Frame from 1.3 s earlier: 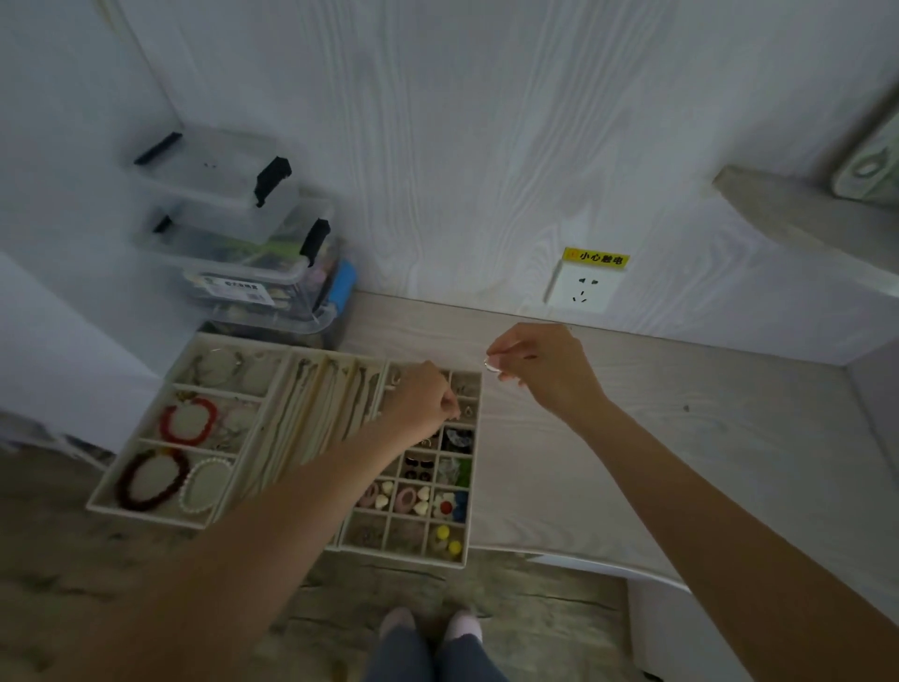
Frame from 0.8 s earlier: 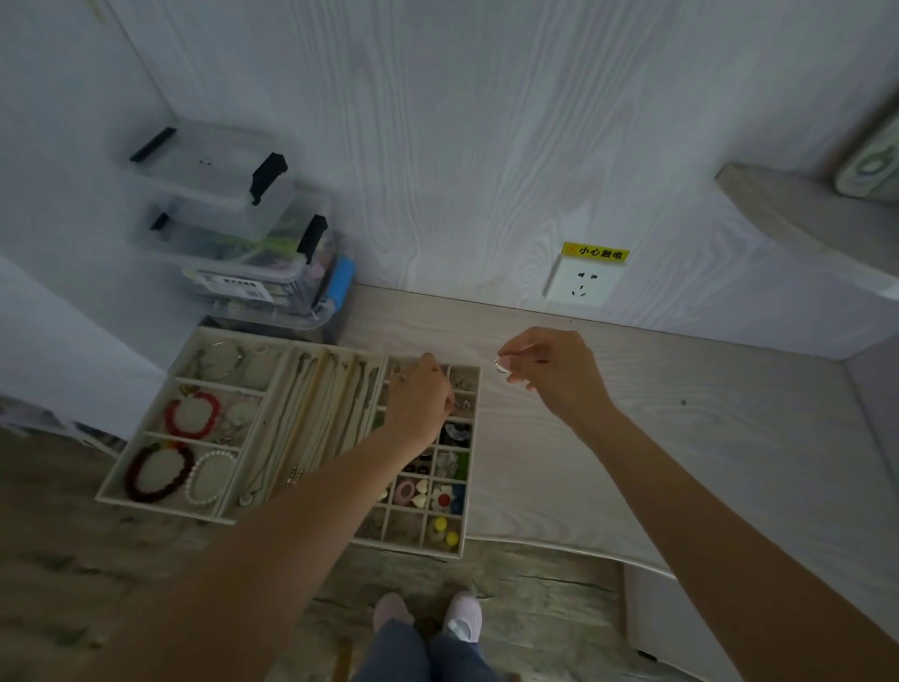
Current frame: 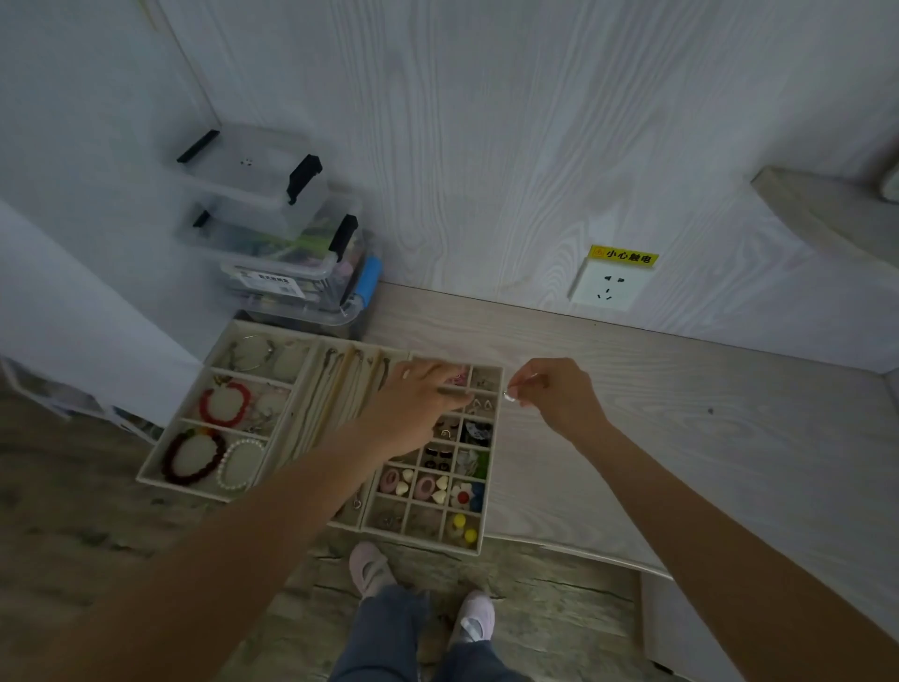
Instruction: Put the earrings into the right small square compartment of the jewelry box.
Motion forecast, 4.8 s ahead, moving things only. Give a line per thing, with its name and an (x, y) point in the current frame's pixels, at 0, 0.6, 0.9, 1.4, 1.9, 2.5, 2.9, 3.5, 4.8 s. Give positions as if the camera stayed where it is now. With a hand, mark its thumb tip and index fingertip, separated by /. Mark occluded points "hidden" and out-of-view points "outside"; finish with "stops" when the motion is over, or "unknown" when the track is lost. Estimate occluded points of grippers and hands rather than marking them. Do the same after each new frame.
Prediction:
left hand: (434, 408)/(477, 386) (449, 413)/(477, 402) (449, 412)/(479, 402) (450, 413)/(483, 401) (453, 412)/(486, 400) (452, 410)/(480, 403) (452, 408)/(485, 398) (436, 412)/(462, 394) (441, 405)/(475, 382)
right hand: (508, 390)/(511, 391) (506, 377)/(508, 380) (508, 373)/(510, 374) (510, 379)/(511, 380) (508, 381)/(510, 383) (506, 384)/(508, 384) (503, 386)/(504, 386) (494, 395)/(494, 400) (496, 394)/(499, 388)

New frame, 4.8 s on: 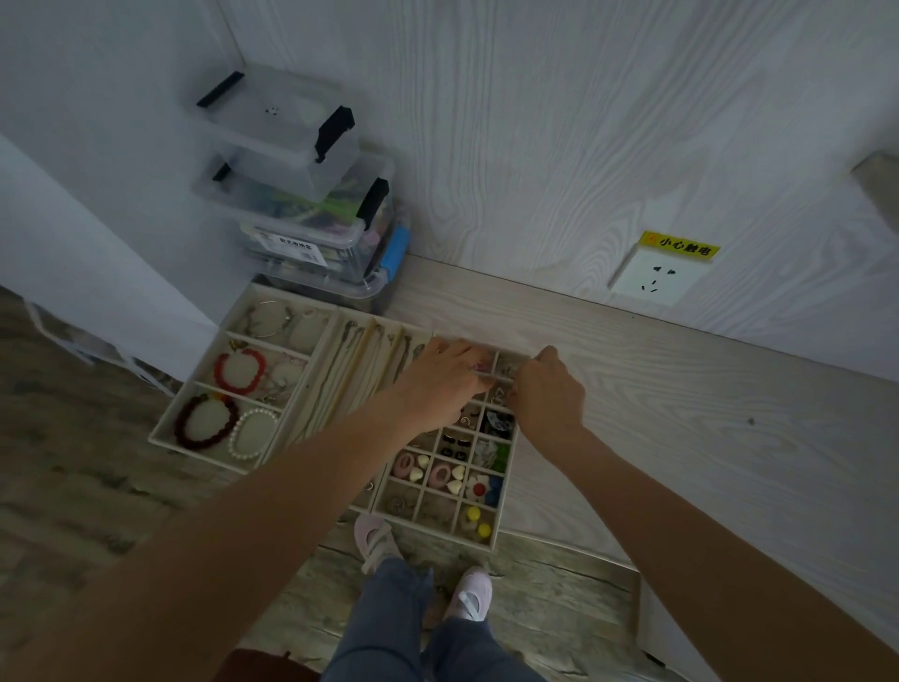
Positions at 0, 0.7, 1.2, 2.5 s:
left hand: (464, 392)/(501, 371) (468, 399)/(504, 383) (476, 395)/(498, 390) (472, 391)/(506, 385)
right hand: (523, 385)/(526, 379) (539, 396)/(521, 384) (534, 398)/(521, 388) (531, 398)/(516, 388)

